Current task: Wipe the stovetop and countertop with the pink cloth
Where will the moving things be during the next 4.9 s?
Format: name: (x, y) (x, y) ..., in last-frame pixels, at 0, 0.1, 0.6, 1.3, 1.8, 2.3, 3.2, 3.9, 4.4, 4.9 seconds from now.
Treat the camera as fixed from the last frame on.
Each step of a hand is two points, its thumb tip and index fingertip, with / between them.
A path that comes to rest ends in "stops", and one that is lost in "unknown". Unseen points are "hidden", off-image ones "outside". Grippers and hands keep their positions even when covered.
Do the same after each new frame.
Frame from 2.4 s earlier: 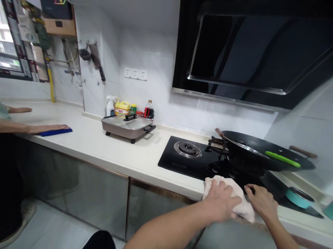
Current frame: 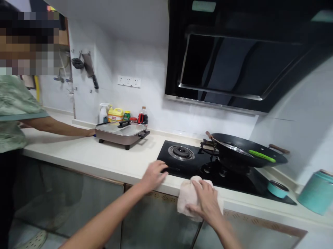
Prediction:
pink cloth: (197, 199) (187, 196) (181, 191) (250, 194) (221, 191) (212, 179) (194, 164) (171, 170) (202, 184) hidden
left hand: (164, 173)/(167, 168) (154, 163)/(155, 159) (154, 165)/(151, 165) (154, 166)/(152, 165) (155, 166)/(152, 166) (155, 166)/(153, 166) (155, 167)/(153, 168) (154, 163)/(153, 162) (155, 164)/(153, 166) (157, 166)/(153, 167)
right hand: (189, 206)/(191, 183) (181, 207)/(181, 180) (180, 203)/(179, 180) (249, 190)/(257, 177) (216, 184)/(216, 180) (209, 172)/(213, 165) (191, 159)/(192, 154) (166, 169)/(165, 161) (201, 183)/(199, 175) unknown

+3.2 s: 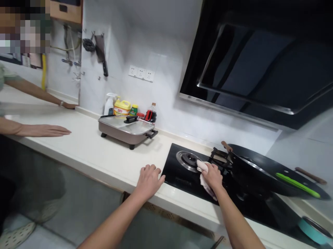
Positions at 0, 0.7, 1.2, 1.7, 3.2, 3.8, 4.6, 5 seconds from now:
pink cloth: (207, 177) (181, 183) (219, 207) hidden outside (175, 205) (158, 205) (178, 212)
left hand: (162, 176)/(160, 177) (162, 172)/(160, 169) (164, 173)/(160, 174) (165, 176)/(160, 175) (165, 171)/(161, 174) (165, 174)/(165, 173) (178, 226)/(180, 198) (190, 231)/(196, 207)
right hand: (204, 171)/(204, 165) (175, 181)/(174, 170) (218, 206)/(214, 194) unknown

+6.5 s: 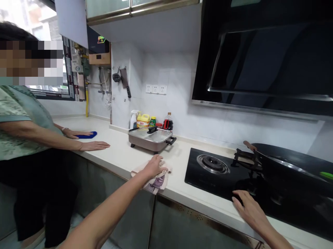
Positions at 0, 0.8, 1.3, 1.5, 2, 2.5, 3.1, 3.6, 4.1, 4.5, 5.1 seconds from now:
pink cloth: (153, 179) (172, 158) (186, 159) (187, 168) (188, 158) (187, 176) (162, 181) (180, 192) (205, 206) (152, 184) (127, 173)
left hand: (166, 170)/(164, 163) (183, 159)/(179, 152) (192, 157)/(192, 157) (194, 169)/(194, 167) (198, 159)/(196, 154) (197, 182)/(197, 177) (171, 177)/(171, 171) (192, 202)/(191, 191) (211, 227)/(217, 213) (150, 196)/(153, 177) (126, 182)/(130, 167)
right hand: (235, 199)/(232, 195) (253, 210)/(251, 202) (251, 207)/(250, 200) stops

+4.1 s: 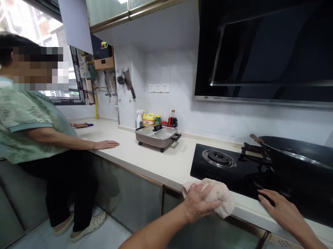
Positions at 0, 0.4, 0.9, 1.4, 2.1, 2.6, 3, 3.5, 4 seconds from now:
pink cloth: (211, 196) (160, 177) (137, 168) (186, 188) (174, 186) (139, 169) (165, 178) (227, 203) (217, 207)
left hand: (217, 216)/(222, 203) (159, 188)/(161, 171) (137, 176)/(139, 163) (184, 197)/(186, 181) (170, 190)/(173, 179) (136, 176)/(139, 163) (161, 185)/(164, 171) (220, 204)/(226, 194) (213, 209)/(219, 193)
right hand: (260, 198)/(258, 193) (259, 198)/(258, 193) (258, 198)/(257, 193) (259, 197)/(257, 193) (261, 199)/(259, 194) (259, 198)/(257, 193) (259, 195)/(256, 191) (264, 191)/(260, 188) (218, 214)/(217, 191)

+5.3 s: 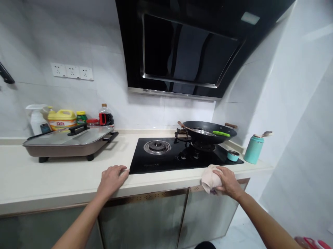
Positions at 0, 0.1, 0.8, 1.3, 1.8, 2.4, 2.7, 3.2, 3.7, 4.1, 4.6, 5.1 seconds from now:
pink cloth: (212, 180) (211, 179) (141, 194) (201, 175) (206, 160) (203, 155) (205, 156) (187, 152) (170, 155) (175, 165) (193, 166) (185, 171)
right hand: (215, 186)/(212, 172) (216, 185)/(213, 172) (142, 199)/(142, 181) (202, 165)/(204, 167) (206, 152)/(208, 154) (202, 147)/(208, 148) (201, 150)/(206, 149) (183, 150)/(186, 148) (161, 158)/(166, 152) (172, 169)/(171, 163) (191, 165)/(192, 162) (176, 172)/(179, 168)

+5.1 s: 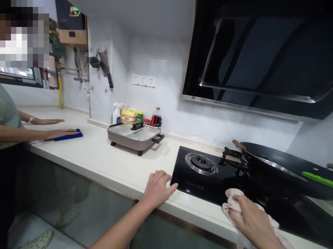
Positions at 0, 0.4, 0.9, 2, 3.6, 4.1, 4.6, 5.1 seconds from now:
pink cloth: (243, 213) (208, 184) (182, 195) (207, 206) (236, 239) (166, 228) (225, 248) (261, 242)
left hand: (175, 184)/(172, 183) (176, 182)/(173, 174) (169, 175)/(169, 171) (171, 174)/(169, 174) (170, 177)/(167, 175) stops
right hand: (229, 208)/(231, 203) (194, 177)/(197, 169) (171, 201)/(170, 184) (189, 204)/(194, 191) (224, 221)/(224, 215) (176, 204)/(170, 208) (233, 230)/(231, 235) (258, 236)/(258, 219)

